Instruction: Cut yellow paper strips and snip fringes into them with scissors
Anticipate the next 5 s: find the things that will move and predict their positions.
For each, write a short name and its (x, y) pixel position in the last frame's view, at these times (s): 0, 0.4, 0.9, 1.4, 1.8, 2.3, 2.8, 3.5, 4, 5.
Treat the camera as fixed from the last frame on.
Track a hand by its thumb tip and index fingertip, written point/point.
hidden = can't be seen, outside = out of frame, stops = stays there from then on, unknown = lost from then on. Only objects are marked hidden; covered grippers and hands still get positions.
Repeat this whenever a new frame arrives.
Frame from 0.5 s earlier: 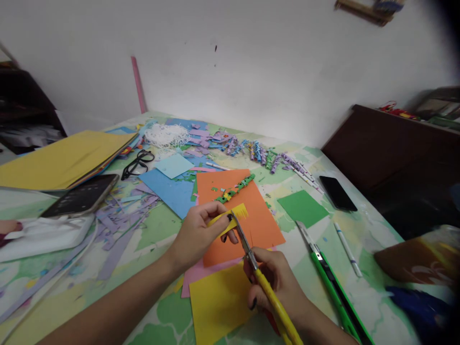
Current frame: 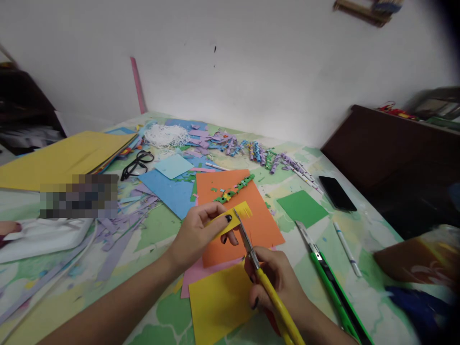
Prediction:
right hand: (241, 306)/(256, 283) (249, 311)/(256, 284) (253, 312)/(256, 284) (261, 310)/(256, 285) (250, 313)/(255, 286) (255, 312)/(255, 284) (250, 310)/(256, 285) (246, 307)/(255, 284) (241, 306)/(256, 283) (263, 314)/(256, 284)

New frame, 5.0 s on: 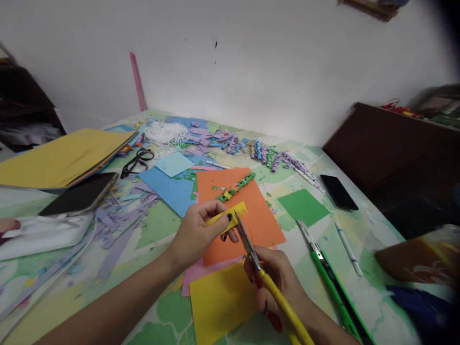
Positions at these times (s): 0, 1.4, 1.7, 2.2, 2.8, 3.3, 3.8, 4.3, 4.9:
right hand: (265, 314)/(258, 283) (243, 304)/(257, 283) (240, 305)/(256, 284) (259, 313)/(256, 283) (249, 309)/(256, 282) (245, 307)/(256, 283) (239, 305)/(256, 283) stops

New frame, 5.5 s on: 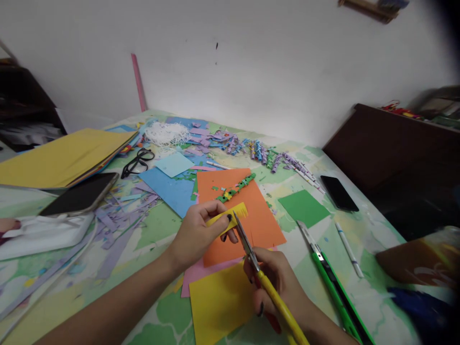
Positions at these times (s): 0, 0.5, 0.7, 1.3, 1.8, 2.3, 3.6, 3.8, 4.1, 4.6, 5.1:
right hand: (250, 319)/(257, 285) (249, 308)/(256, 284) (249, 311)/(256, 284) (239, 306)/(255, 283) (260, 317)/(257, 285) (246, 315)/(256, 285) (256, 315)/(255, 285) (250, 317)/(256, 286) (248, 309)/(255, 285) (239, 307)/(256, 284) (246, 310)/(256, 283)

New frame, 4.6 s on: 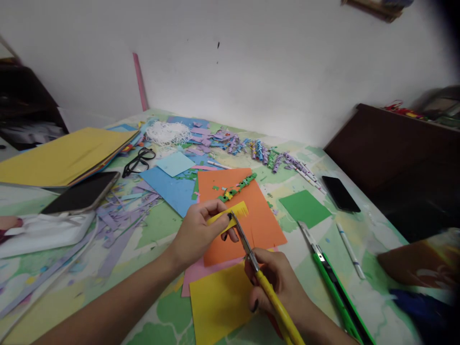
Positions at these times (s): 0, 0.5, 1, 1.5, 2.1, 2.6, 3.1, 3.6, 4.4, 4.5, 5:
right hand: (240, 307)/(257, 284) (247, 311)/(256, 283) (249, 314)/(257, 286) (243, 316)/(256, 285) (246, 312)/(256, 284) (240, 309)/(256, 283) (255, 317)/(257, 286) (249, 315)/(256, 284) (239, 308)/(256, 285) (236, 307)/(256, 284) (252, 316)/(257, 284)

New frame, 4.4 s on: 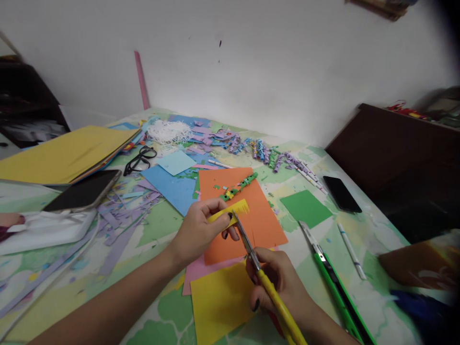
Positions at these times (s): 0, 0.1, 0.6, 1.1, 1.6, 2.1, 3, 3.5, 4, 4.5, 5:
right hand: (240, 307)/(257, 284) (238, 305)/(257, 284) (254, 315)/(259, 283) (247, 310)/(257, 284) (241, 307)/(256, 283) (236, 311)/(257, 284) (257, 313)/(257, 284) (246, 312)/(257, 285) (245, 308)/(259, 282) (264, 311)/(259, 285) (254, 314)/(259, 282)

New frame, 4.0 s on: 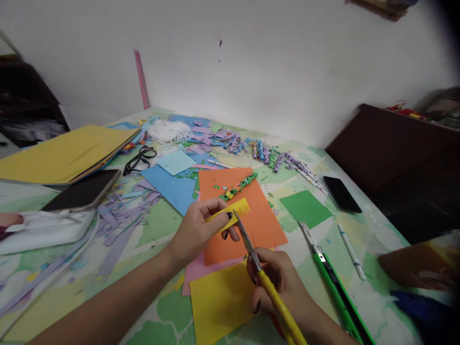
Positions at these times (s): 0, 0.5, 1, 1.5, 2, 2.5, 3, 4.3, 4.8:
right hand: (245, 309)/(258, 283) (264, 313)/(259, 286) (254, 315)/(259, 283) (250, 318)/(259, 286) (246, 311)/(258, 284) (265, 310)/(259, 284) (259, 314)/(258, 285) (254, 312)/(259, 285) (252, 314)/(259, 284)

